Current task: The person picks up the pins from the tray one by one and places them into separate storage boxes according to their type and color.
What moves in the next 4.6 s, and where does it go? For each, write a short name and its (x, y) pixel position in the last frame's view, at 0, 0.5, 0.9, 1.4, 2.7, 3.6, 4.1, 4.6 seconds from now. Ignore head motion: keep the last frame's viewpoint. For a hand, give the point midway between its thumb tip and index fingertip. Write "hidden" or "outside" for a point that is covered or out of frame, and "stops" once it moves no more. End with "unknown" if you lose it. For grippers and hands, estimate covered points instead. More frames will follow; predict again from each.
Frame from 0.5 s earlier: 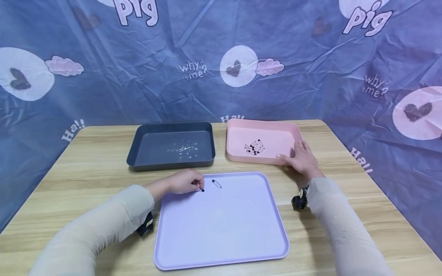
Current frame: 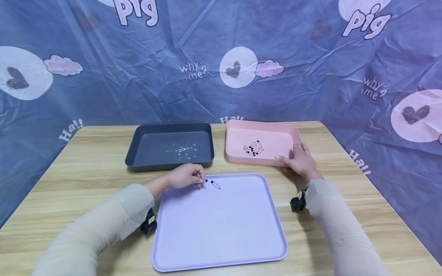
black safety pin: (204, 181) (212, 170) (223, 162) (236, 147) (248, 151) hidden hidden hidden
left hand: (206, 182) (216, 170) (227, 163) (240, 149) (254, 146) (253, 144) (247, 154) (237, 171)

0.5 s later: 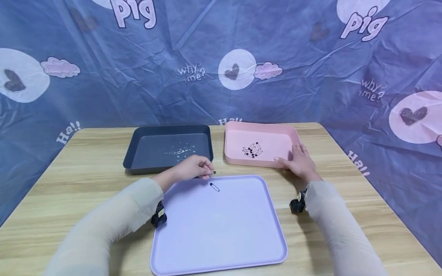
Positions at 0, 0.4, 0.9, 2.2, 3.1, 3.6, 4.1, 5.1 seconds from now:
black safety pin: (211, 172) (222, 164) (235, 149) (247, 152) hidden hidden hidden hidden
left hand: (215, 172) (226, 165) (240, 151) (253, 148) (252, 145) (246, 156) (236, 173) (221, 188)

